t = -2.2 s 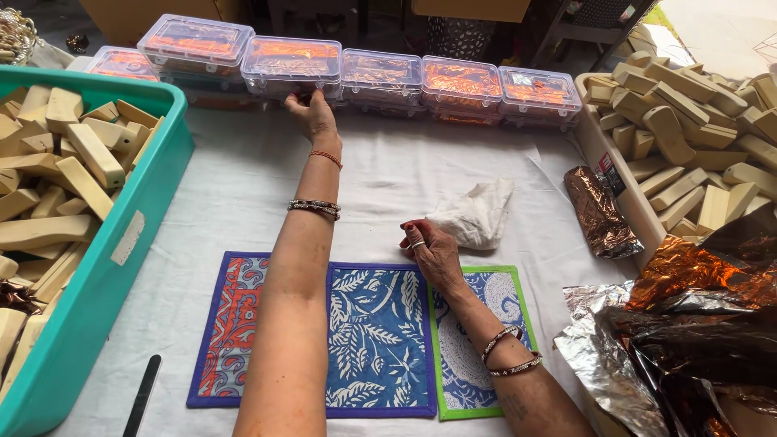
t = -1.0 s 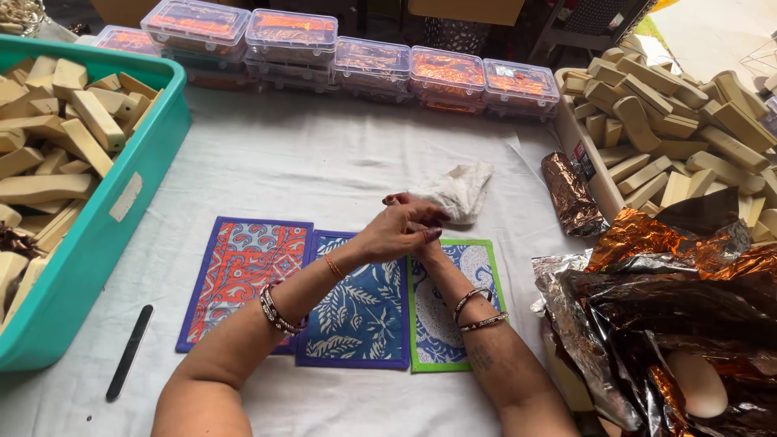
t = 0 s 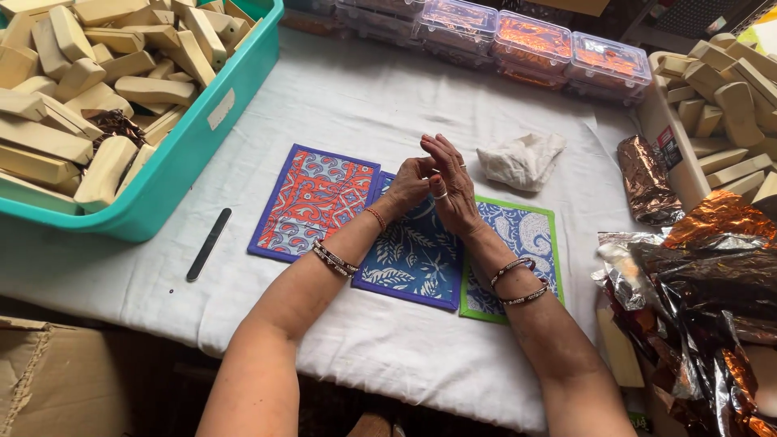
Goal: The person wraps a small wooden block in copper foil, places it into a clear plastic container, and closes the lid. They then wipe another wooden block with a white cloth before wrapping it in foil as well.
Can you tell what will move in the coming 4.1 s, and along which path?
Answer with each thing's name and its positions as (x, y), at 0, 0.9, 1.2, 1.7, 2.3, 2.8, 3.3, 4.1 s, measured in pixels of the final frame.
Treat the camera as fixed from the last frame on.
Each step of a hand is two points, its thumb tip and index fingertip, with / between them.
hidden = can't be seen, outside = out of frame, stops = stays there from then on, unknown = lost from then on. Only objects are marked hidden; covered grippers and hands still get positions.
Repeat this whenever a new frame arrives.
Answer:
white cloth: (522, 160) (522, 160) (511, 149) (444, 152) (447, 163) stops
left hand: (449, 177)/(451, 168) (457, 191)/(462, 184) (458, 196)/(463, 187) (426, 173)/(425, 146) (425, 179)/(431, 156) (209, 87)/(186, 71) (103, 124)/(74, 109) (117, 89)/(109, 71)
right hand: (436, 175)/(426, 141) (490, 156)/(519, 130) (498, 158)/(501, 151) (436, 179)/(431, 160) (434, 190)/(438, 175) stops

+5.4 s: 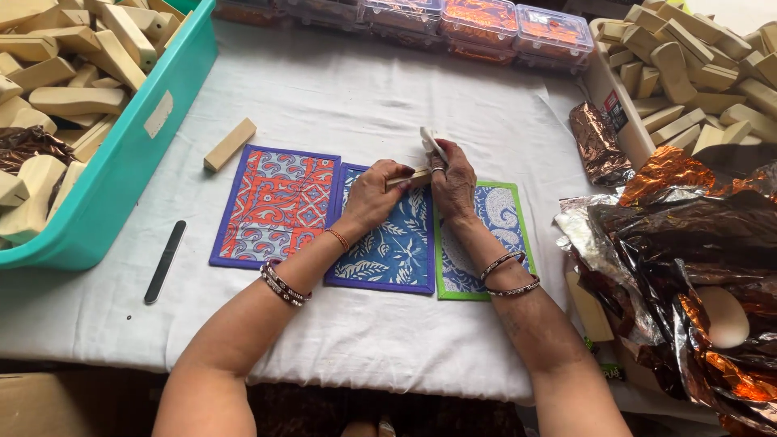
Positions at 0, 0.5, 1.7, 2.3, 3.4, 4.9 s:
white cloth: (432, 144) (376, 162) (417, 145) (436, 141) (410, 159) (404, 151)
small wooden block: (409, 178) (423, 167) (407, 177) (411, 170) (400, 171) (409, 184)
left hand: (405, 181)/(409, 168) (400, 192)/(395, 179) (395, 184)/(397, 168) (403, 188)/(397, 167) (396, 171)/(392, 159) (420, 205)/(401, 179)
right hand: (436, 154)/(437, 141) (393, 181)/(388, 157) (427, 159)/(427, 136) (448, 158)/(449, 141) (422, 170)/(420, 150) (429, 157)/(426, 145)

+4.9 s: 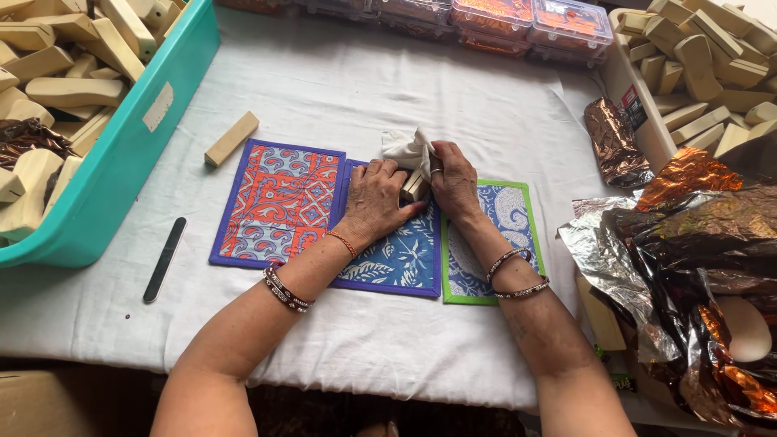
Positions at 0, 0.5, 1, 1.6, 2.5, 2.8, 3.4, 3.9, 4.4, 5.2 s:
white cloth: (409, 149) (444, 136) (387, 164) (390, 149) (432, 151) (478, 136) (458, 142) (422, 161) (404, 150) (412, 164)
small wooden block: (414, 185) (428, 169) (428, 141) (441, 145) (419, 184) (431, 160) (436, 169) (424, 185) hidden hidden
left hand: (424, 206)/(405, 178) (418, 184)/(413, 156) (401, 160)/(414, 158) (417, 167)/(426, 163) (422, 167)/(436, 165) (441, 173)/(438, 158) (444, 173)/(443, 166) (429, 167)/(441, 171) (422, 164)/(437, 165) (414, 163)/(427, 163)
right hand: (435, 157)/(432, 144) (461, 144)/(456, 136) (403, 177)/(396, 150) (424, 164)/(425, 147) (441, 152)/(444, 147) (490, 138)/(480, 143) (473, 139)/(466, 147) (434, 158)/(435, 153) (414, 171)/(419, 153) (405, 180)/(401, 163)

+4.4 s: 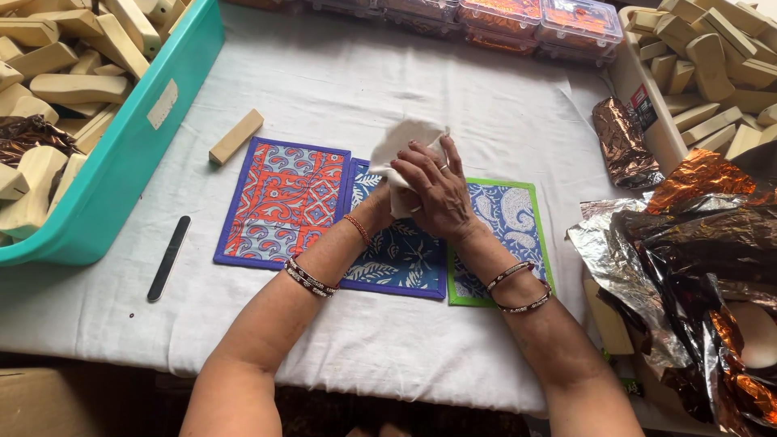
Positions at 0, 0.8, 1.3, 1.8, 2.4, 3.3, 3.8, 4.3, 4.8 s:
white cloth: (404, 148) (413, 163) (463, 150) (457, 147) (451, 162) (451, 158) (463, 138) (456, 146) (425, 145)
small wooden block: hidden hidden (425, 160) (410, 156) (392, 150) stops
small wooden block: (236, 136) (236, 136) (236, 136) (236, 136) (236, 136) (308, 99) (425, 184) (432, 172) (417, 173)
left hand: (424, 161)/(438, 162) (415, 161)/(428, 161) (428, 154)/(437, 159) (448, 175)/(447, 184) (327, 132)/(320, 92) (319, 102)/(307, 72) (434, 186)/(420, 146) (435, 189)/(422, 152) (415, 186)/(411, 165)
right hand: (415, 169)/(420, 151) (405, 179)/(402, 161) (468, 150)/(465, 151) (465, 140)/(457, 138) (449, 152)/(460, 153) (452, 149)/(460, 152) (466, 141)/(471, 135) (464, 143)/(467, 146) (432, 162)/(434, 149)

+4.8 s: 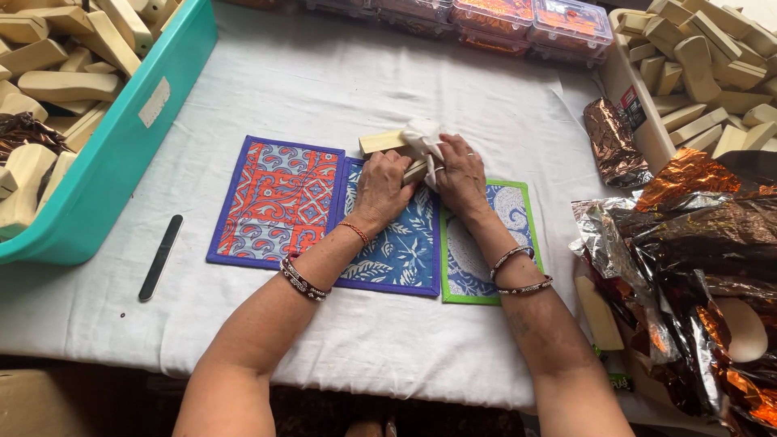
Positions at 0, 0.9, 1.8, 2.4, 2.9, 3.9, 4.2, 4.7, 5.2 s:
white cloth: (424, 143) (456, 139) (433, 127) (463, 131) (442, 138) (429, 137) (416, 145) (462, 139) (397, 143)
small wooden block: (415, 171) (432, 167) (421, 178) (427, 166) (424, 168) (418, 171) (416, 172) (414, 157) (425, 162)
left hand: (413, 184)/(409, 163) (415, 172)/(409, 168) (422, 191)/(417, 175) (419, 168)/(412, 161) (422, 182)/(409, 165) (417, 183)/(413, 167) (419, 184)/(412, 167) (405, 171)/(394, 136) (418, 183)/(419, 161)
right hand: (430, 160)/(432, 147) (462, 148)/(469, 143) (446, 149)/(450, 142) (463, 141)/(467, 139) (451, 145)/(455, 142) (443, 148)/(447, 140) (430, 155)/(439, 150) (470, 138)/(470, 151) (423, 156)/(427, 138)

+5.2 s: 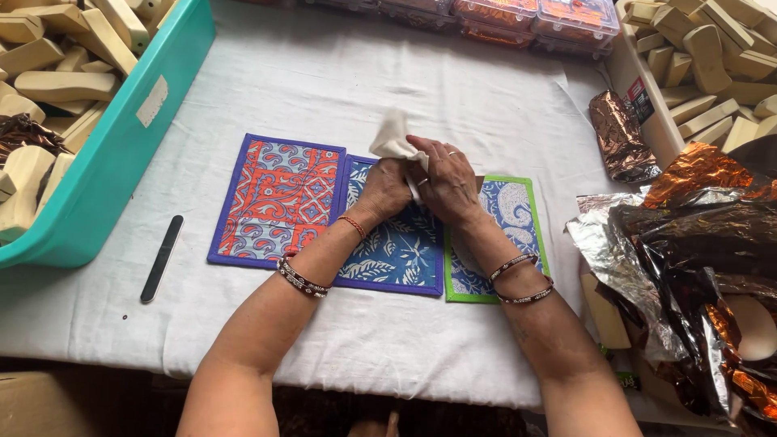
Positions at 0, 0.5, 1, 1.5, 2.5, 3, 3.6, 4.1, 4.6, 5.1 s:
white cloth: (396, 141) (455, 133) (412, 152) (470, 118) (422, 123) (458, 129) (456, 133) (479, 121) (413, 136) (399, 140)
small wooden block: (424, 159) (435, 164) (434, 164) (433, 163) (433, 167) (432, 168) (434, 162) (422, 137) (420, 148) hidden
left hand: (417, 181)/(419, 159) (432, 184)/(425, 163) (424, 185)/(423, 163) (425, 183)/(422, 168) (421, 182)/(417, 157) (420, 186)/(411, 156) (417, 179)/(414, 158) (408, 158)/(405, 133) (427, 181)/(417, 159) (418, 186)/(415, 173)
right hand: (422, 154)/(426, 136) (470, 136)/(474, 149) (425, 155)/(436, 153) (465, 136)/(466, 137) (433, 149)/(435, 127) (467, 137)/(472, 140) (466, 136)/(471, 144) (495, 128)/(492, 136) (440, 140)/(442, 137) (419, 155)/(426, 142)

